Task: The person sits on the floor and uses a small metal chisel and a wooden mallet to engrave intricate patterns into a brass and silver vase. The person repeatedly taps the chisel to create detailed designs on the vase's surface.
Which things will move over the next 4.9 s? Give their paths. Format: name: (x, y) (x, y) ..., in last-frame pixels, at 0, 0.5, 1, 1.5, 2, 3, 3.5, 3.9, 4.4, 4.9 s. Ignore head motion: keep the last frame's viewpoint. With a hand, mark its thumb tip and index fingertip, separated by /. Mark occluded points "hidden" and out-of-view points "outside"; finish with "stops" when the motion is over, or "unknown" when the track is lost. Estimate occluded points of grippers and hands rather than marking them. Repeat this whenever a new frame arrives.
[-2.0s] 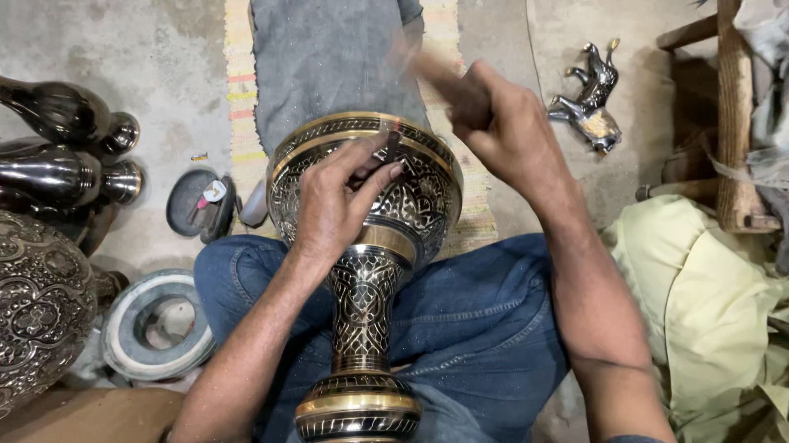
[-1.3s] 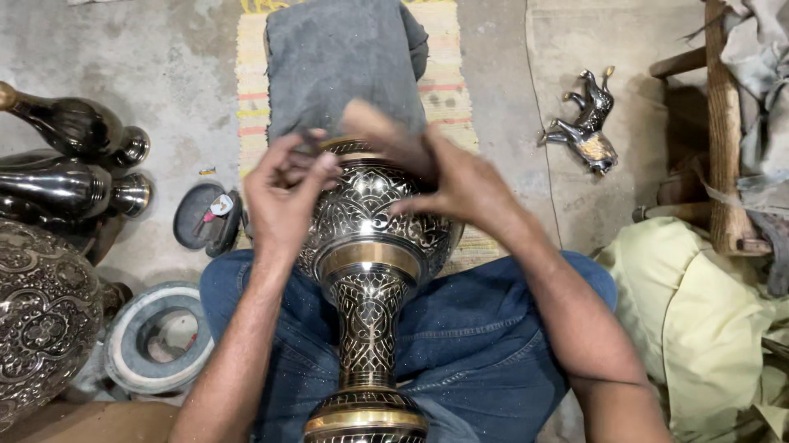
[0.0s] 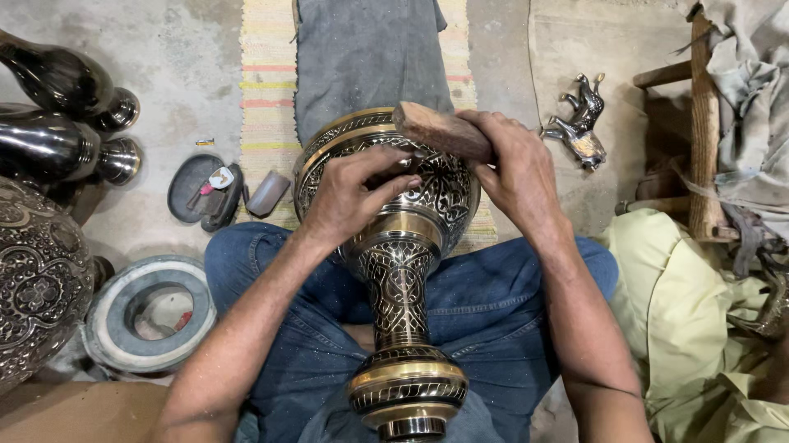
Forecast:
wooden mallet stick: (462, 138) (489, 138) (494, 153) (502, 136) (491, 153) (496, 143) (511, 125) (502, 142) (492, 151) (495, 156)
left hand: (415, 185)/(412, 162) (417, 187)/(416, 152) (417, 185)/(417, 158) (417, 185)/(418, 152) (419, 189)/(421, 156) (414, 183)/(417, 147) (414, 186)/(415, 152) (414, 181)/(416, 146) (415, 185)/(416, 150) (414, 183)/(409, 155)
right hand: (471, 163)/(464, 115) (494, 160)/(503, 134) (498, 159)/(507, 144) (493, 162)/(512, 141) (499, 169)/(506, 149) (501, 161)/(516, 136) (495, 158)/(521, 134) (496, 165)/(516, 143) (500, 164)/(508, 141) (495, 165)/(505, 146)

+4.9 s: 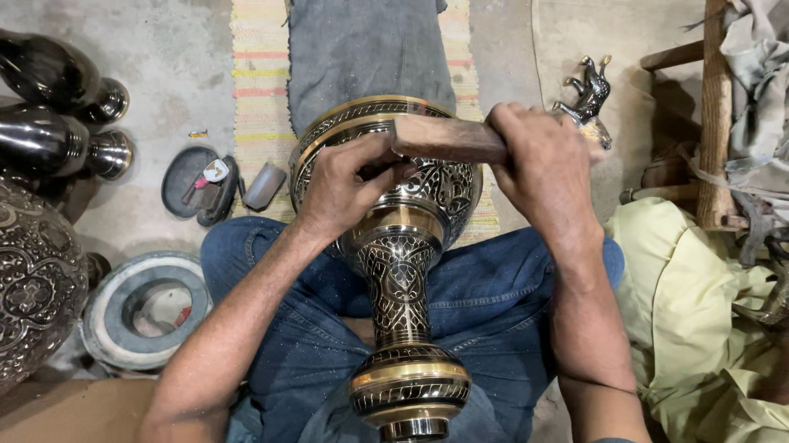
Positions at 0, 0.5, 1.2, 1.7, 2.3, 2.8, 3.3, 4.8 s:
wooden mallet stick: (491, 143) (485, 142) (484, 135) (477, 132) (478, 152) (487, 119) (473, 118) (474, 126)
small metal chisel: (404, 159) (406, 155) (405, 153) (407, 150) (402, 156) (384, 164) (381, 172) (386, 167)
left hand: (407, 173)/(401, 143) (407, 174)/(406, 138) (405, 175)/(408, 142) (406, 171)/(412, 138) (400, 172)/(403, 151) (395, 179)/(383, 150) (393, 179)/(387, 158) (396, 176)/(392, 159)
right hand: (490, 152)/(501, 132) (492, 159)/(501, 133) (491, 145)/(501, 131) (489, 162)/(495, 135) (488, 168)/(495, 144) (479, 114)/(487, 102) (467, 111)/(467, 90) (476, 129)/(480, 108)

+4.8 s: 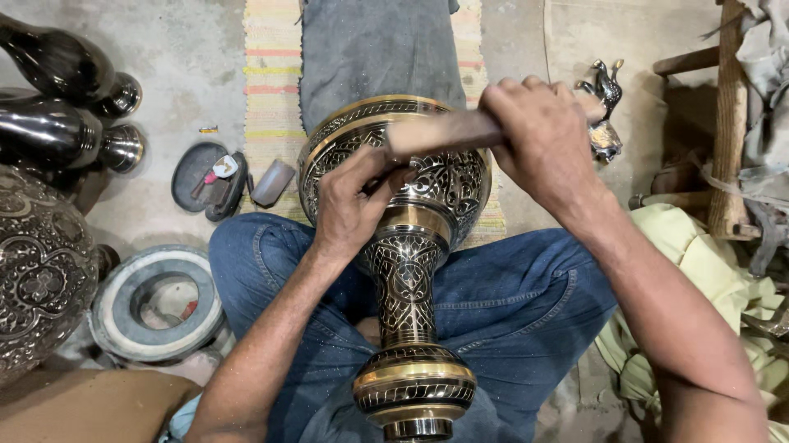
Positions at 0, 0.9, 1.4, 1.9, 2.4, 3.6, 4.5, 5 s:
wooden mallet stick: (488, 126) (494, 122) (501, 94) (467, 117) (490, 114) (490, 98) (491, 99) (473, 134)
small metal chisel: (398, 165) (407, 152) (406, 149) (407, 153) (394, 158) (401, 146) (402, 145) (396, 161)
left hand: (408, 174)/(404, 157) (407, 174)/(404, 141) (403, 173)/(400, 143) (404, 176)/(403, 146) (409, 174)/(400, 145) (404, 171)/(400, 138) (401, 171)/(400, 139) (403, 175)/(398, 155)
right hand: (490, 129)/(495, 108) (495, 132)/(504, 106) (478, 131)/(501, 116) (475, 139)/(470, 118) (487, 129)/(493, 91) (491, 127)/(499, 90) (476, 132)/(497, 111) (490, 153)/(482, 116)

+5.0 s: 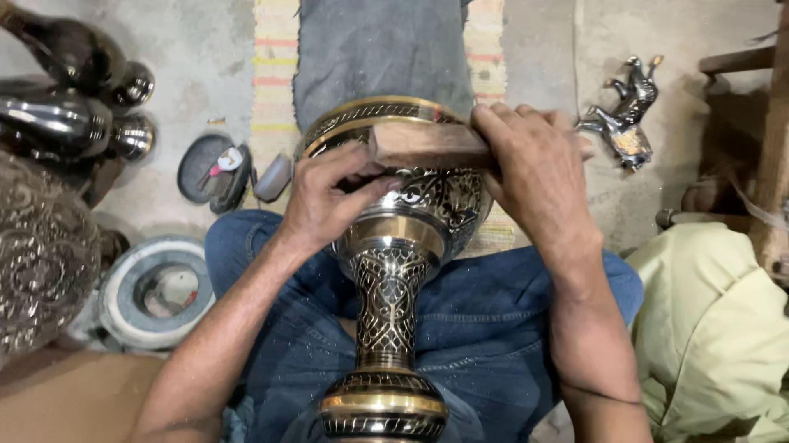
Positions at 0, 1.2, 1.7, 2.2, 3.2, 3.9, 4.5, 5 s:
wooden mallet stick: (475, 145) (473, 136) (477, 143) (518, 112) (469, 134) (473, 136) (491, 133) (494, 112)
small metal chisel: (388, 170) (390, 163) (388, 170) (398, 154) (392, 158) (393, 161) (390, 142) (393, 142)
left hand: (394, 185)/(391, 164) (391, 183)/(392, 144) (393, 182)/(388, 168) (391, 181)/(394, 146) (390, 180)/(399, 146) (390, 180)/(395, 147) (393, 167)/(391, 131) (391, 170)/(386, 136)
right hand: (493, 165)/(484, 126) (495, 149)/(496, 123) (492, 160)/(487, 119) (509, 126)/(518, 113) (486, 158)/(486, 127) (496, 151)/(493, 115) (488, 147)/(483, 108) (483, 115)/(500, 86)

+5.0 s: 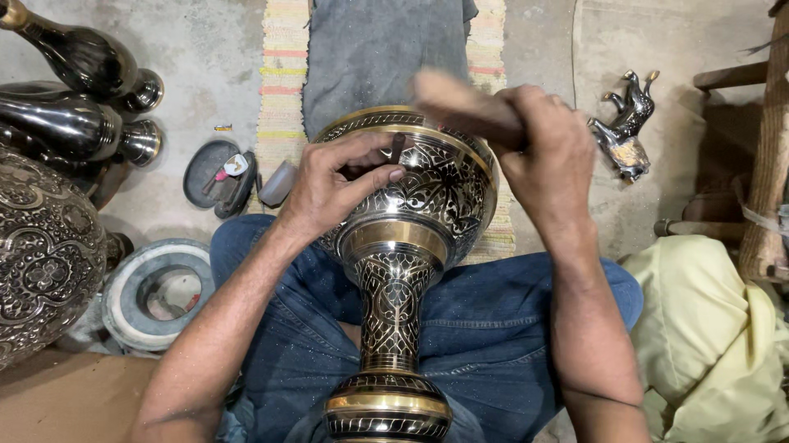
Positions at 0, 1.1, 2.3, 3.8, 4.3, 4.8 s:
wooden mallet stick: (496, 121) (481, 115) (482, 117) (501, 101) (474, 141) (477, 137)
right hand: (485, 123)/(502, 95) (489, 154)/(495, 120) (488, 144)/(498, 119) (481, 147)/(495, 118) (493, 158)/(492, 138) (499, 155)/(498, 124)

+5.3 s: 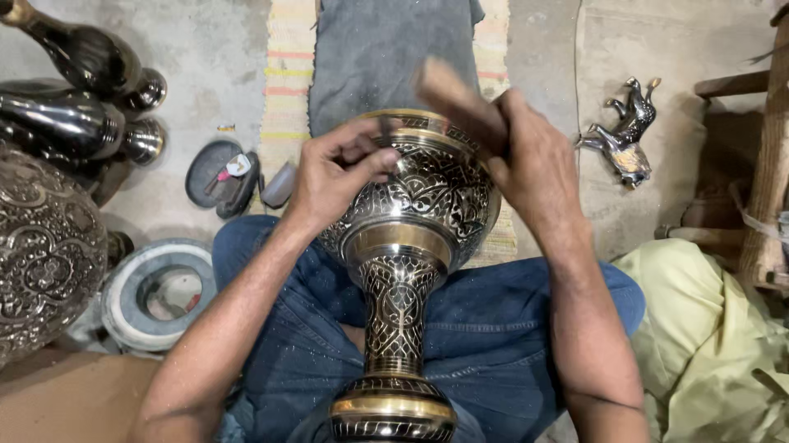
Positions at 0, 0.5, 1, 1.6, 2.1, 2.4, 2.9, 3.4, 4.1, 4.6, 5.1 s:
wooden mallet stick: (481, 121) (481, 125) (519, 71) (482, 133) (489, 109) (477, 111) (483, 131) (496, 97) (480, 133) (485, 115) (478, 136)
small metal chisel: (383, 140) (396, 147) (395, 143) (396, 151) (404, 143) (404, 140) (399, 151) (408, 141) (400, 155) (406, 147) (399, 154)
left hand: (390, 158)/(391, 126) (396, 172)/(393, 142) (396, 175)/(397, 141) (396, 166)/(399, 129) (400, 167)/(399, 133) (399, 167)/(400, 134) (397, 167)/(404, 134) (397, 166)/(404, 133) (394, 168)/(407, 149) (395, 172)/(405, 143) (398, 170)/(408, 153)
right hand: (485, 151)/(503, 114) (483, 141)/(480, 100) (487, 118)/(504, 97) (494, 144)/(491, 116) (499, 134)/(498, 107) (492, 151)/(489, 124) (491, 136)/(493, 114) (480, 140)/(489, 98) (489, 150)/(492, 119) (477, 148)/(492, 121) (490, 154)/(491, 123)

